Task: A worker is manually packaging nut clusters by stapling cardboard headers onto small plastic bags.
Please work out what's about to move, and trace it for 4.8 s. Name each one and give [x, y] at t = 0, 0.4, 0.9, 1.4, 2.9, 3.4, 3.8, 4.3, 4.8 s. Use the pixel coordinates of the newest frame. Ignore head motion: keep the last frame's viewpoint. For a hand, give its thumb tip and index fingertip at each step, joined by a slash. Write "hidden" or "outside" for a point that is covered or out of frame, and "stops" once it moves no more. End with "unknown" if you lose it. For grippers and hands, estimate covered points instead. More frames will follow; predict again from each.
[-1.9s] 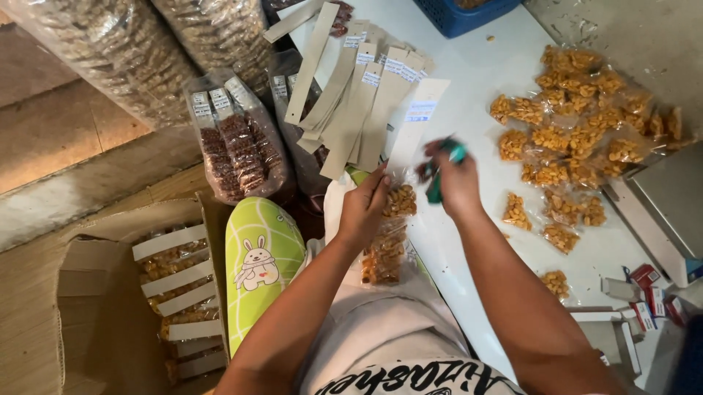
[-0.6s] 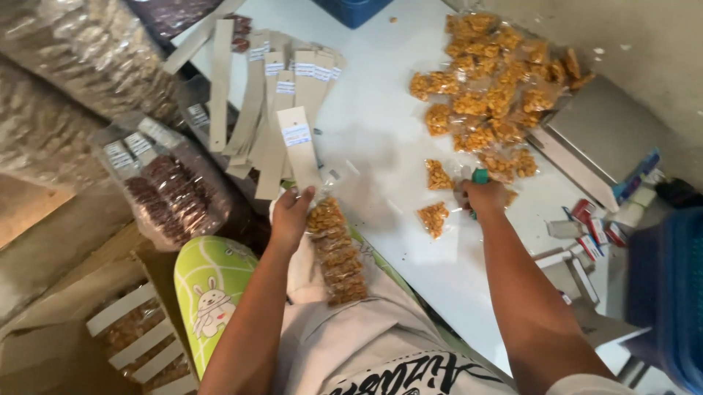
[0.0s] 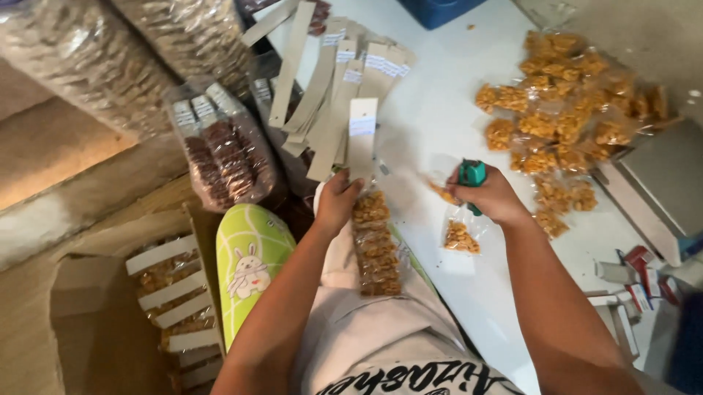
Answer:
green stapler: [472, 179] [409, 167] [403, 159] [465, 166] [465, 227] [466, 209] [430, 198] [402, 193] [385, 181]
cardboard strip with attached nut bags: [368, 200] [379, 199] [383, 209] [372, 200] [359, 196] stops
small bag of nut clusters: [443, 192] [383, 201] [387, 204] [379, 196] [362, 191] [362, 191] [362, 191] [362, 191] hidden
left hand: [368, 178]/[358, 171] [368, 175]/[372, 169] [369, 186]/[370, 158] [358, 184]/[358, 175] [445, 220]/[444, 208] [422, 193]/[425, 195] [425, 193]/[420, 183] [394, 196]/[395, 180] [375, 189]/[372, 175]
right hand: [447, 191]/[451, 184] [379, 179]/[388, 166] [420, 114]/[400, 134] [449, 170]/[459, 166] [461, 206]/[449, 208] [452, 191]/[447, 196] [439, 178]/[427, 182] [438, 225]/[442, 216] [424, 220]/[424, 211]

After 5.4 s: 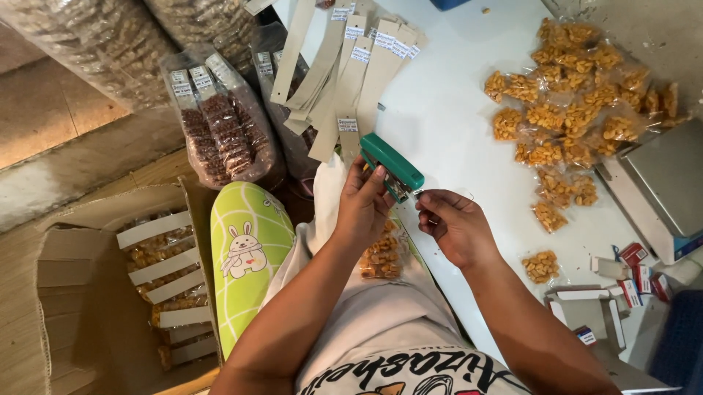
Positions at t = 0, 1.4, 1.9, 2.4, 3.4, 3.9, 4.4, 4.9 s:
green stapler: [391, 165] [390, 165] [394, 167] [396, 168] [399, 173] [403, 179] [393, 181] [384, 179]
left hand: [380, 170]/[373, 153] [380, 171]/[373, 154] [382, 173]/[374, 154] [384, 174]/[373, 153] [387, 177]/[376, 152] [393, 180]/[385, 151] [396, 182]/[397, 155] [393, 182]/[389, 157]
right hand: [422, 198]/[421, 197] [425, 206]/[417, 198] [402, 209]/[405, 195] [401, 206]/[414, 199] [411, 207]/[417, 202] [412, 206]/[416, 203] [405, 208]/[417, 196] [406, 206]/[411, 194]

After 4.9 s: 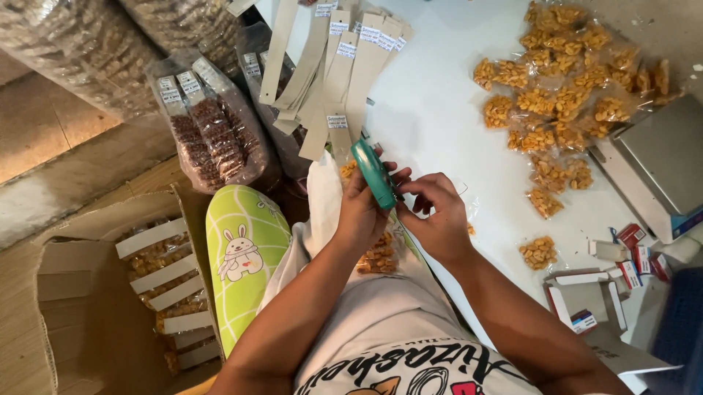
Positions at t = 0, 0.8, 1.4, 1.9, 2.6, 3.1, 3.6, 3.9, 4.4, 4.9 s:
green stapler: [373, 174] [374, 166] [373, 168] [378, 168] [388, 171] [390, 170] [400, 173] [388, 173] [391, 176] [393, 178]
right hand: [397, 201]/[401, 188] [399, 213]/[390, 197] [393, 209]/[394, 186] [387, 200]/[395, 190] [398, 207]/[403, 201] [402, 205]/[412, 202] [404, 210]/[406, 208] [409, 210]/[412, 196] stops

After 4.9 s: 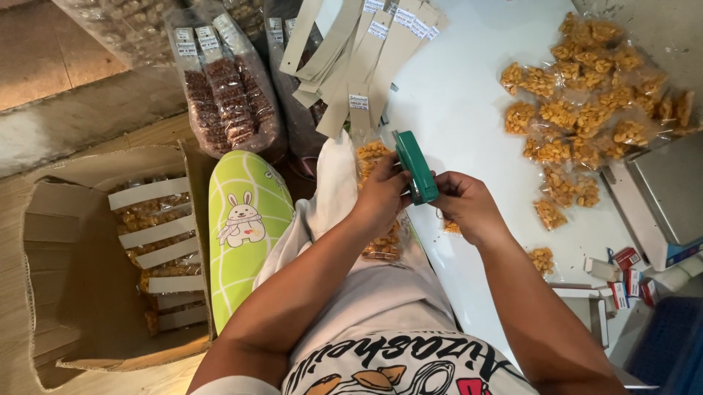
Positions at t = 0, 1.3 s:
green stapler: [415, 168] [450, 199]
left hand: [411, 172]/[410, 151] [444, 213]/[447, 194]
right hand: [424, 199]/[429, 191] [472, 221]/[469, 215]

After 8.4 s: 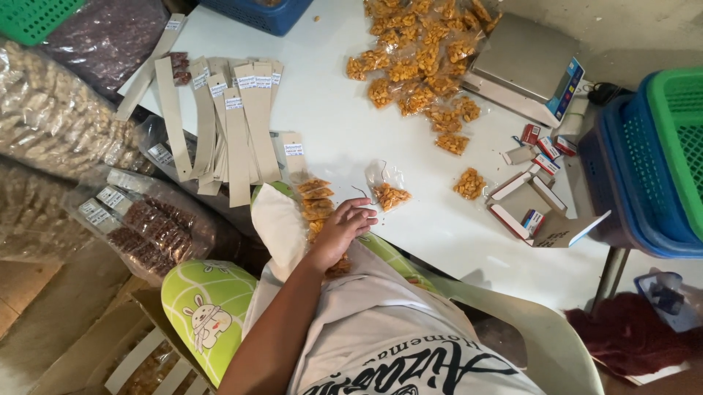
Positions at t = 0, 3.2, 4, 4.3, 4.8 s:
left hand: [365, 213]/[367, 199] [349, 212]/[354, 201] stops

